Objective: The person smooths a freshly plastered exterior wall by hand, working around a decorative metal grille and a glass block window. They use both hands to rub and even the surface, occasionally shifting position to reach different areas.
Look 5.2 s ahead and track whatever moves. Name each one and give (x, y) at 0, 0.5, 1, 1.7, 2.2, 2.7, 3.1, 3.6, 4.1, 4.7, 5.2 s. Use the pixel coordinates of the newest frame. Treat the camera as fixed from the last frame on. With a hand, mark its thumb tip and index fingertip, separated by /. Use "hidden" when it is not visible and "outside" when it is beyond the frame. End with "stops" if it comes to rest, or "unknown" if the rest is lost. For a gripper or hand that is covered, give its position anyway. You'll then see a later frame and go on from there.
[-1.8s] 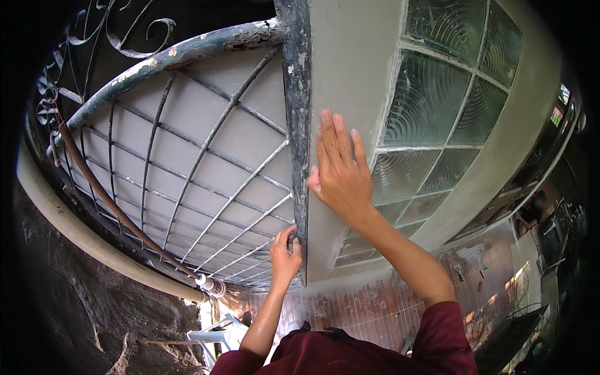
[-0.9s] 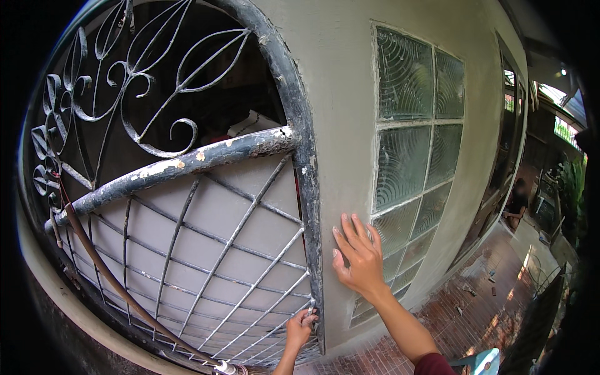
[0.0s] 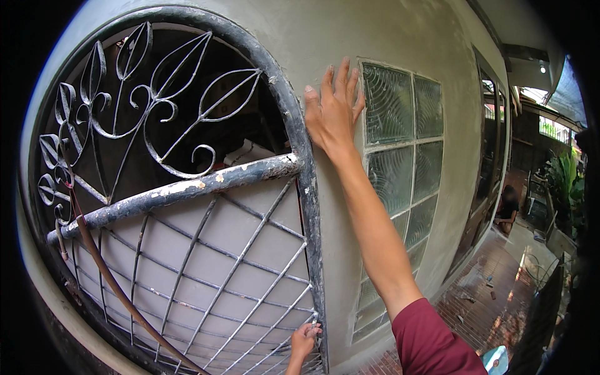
right hand: (307, 91)/(329, 72) (336, 88)/(350, 70) (324, 97)/(337, 71) (315, 97)/(325, 70) (332, 93)/(337, 69) (321, 93)/(331, 68) (305, 90)/(308, 66) (320, 96)/(329, 71) (303, 96)/(306, 68) (312, 102)/(317, 72) (308, 104)/(313, 72)

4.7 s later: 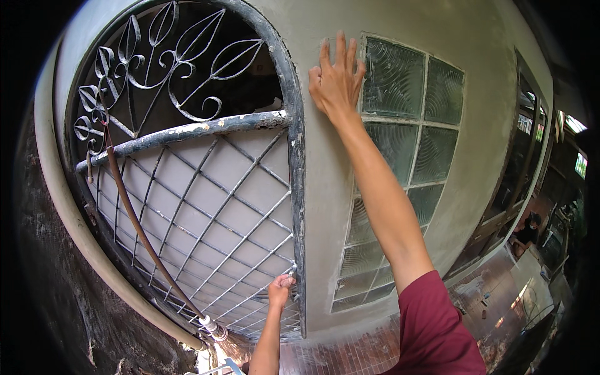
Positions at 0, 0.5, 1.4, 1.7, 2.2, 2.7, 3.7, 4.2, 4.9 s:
left hand: (291, 279)/(291, 276) (291, 279)/(290, 276) (292, 276)/(290, 274) (292, 279)/(291, 276) (295, 279)/(294, 276) (296, 279)/(295, 276) (299, 278)/(299, 276) (301, 280)/(301, 276) (305, 281)/(304, 277)

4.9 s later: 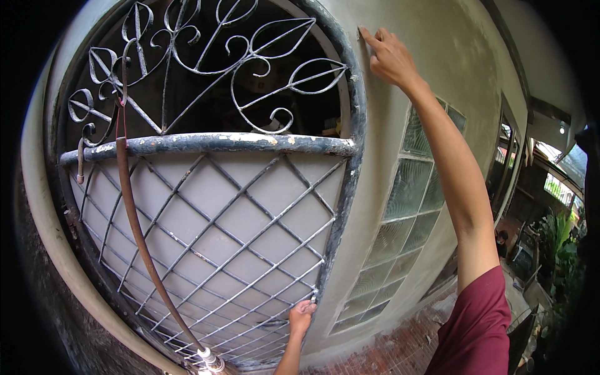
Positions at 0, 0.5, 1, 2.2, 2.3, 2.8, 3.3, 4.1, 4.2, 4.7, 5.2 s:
right hand: (381, 52)/(361, 28) (378, 55)/(358, 30) (387, 63)/(363, 44) (373, 42)/(362, 32) (373, 37)/(361, 25) (365, 36)/(364, 33) (375, 34)/(344, 15) (370, 45)/(345, 27) (372, 48)/(345, 29) (372, 43)/(343, 20) (386, 55)/(352, 40)

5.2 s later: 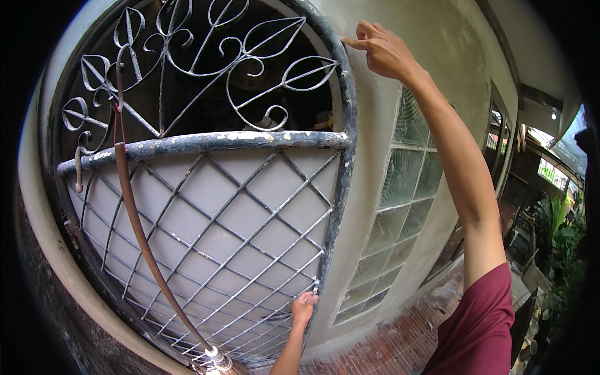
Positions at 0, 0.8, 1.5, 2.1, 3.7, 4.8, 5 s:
left hand: (317, 297)/(315, 293) (317, 298)/(314, 294) (317, 297)/(314, 293) (317, 298)/(315, 294) (301, 297)/(297, 295) (307, 300)/(304, 298) (310, 300)/(307, 298)
right hand: (375, 49)/(341, 36) (369, 48)/(344, 29) (349, 41)/(347, 28) (355, 50)/(349, 39) (356, 93)/(345, 74) (344, 32)/(335, 19) (334, 35)/(330, 13)

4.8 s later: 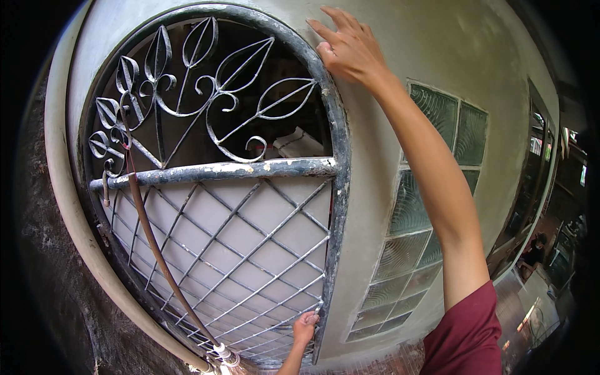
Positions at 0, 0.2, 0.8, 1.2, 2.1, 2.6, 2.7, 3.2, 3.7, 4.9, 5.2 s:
right hand: (325, 42)/(316, 29) (315, 47)/(310, 23) (417, 132)/(419, 109) (385, 124)/(406, 106) (364, 110)/(378, 85) (378, 117)/(395, 94) (373, 117)/(391, 95) (356, 111)/(378, 92) (375, 105)/(391, 87) (375, 121)/(387, 98) (377, 110)/(386, 85)

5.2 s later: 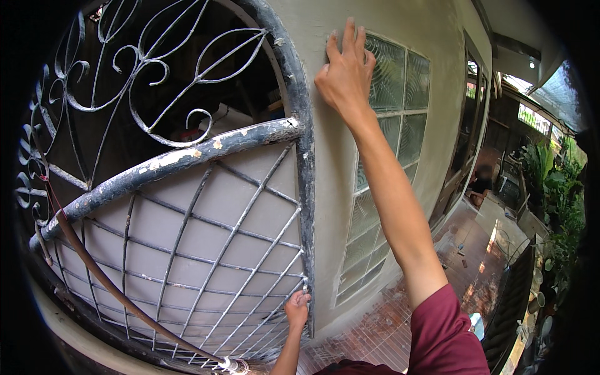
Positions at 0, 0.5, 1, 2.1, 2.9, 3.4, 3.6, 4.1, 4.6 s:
left hand: (307, 295)/(306, 291) (308, 295)/(307, 291) (308, 295)/(307, 291) (306, 294)/(305, 291) (302, 295)/(301, 292) (296, 295)/(294, 292) stops
right hand: (328, 62)/(334, 36) (370, 54)/(361, 37) (327, 70)/(330, 38) (311, 60)/(309, 33) (334, 64)/(338, 40) (318, 81)/(310, 53) (350, 60)/(352, 38) (326, 49)/(305, 22) (345, 68)/(316, 47)

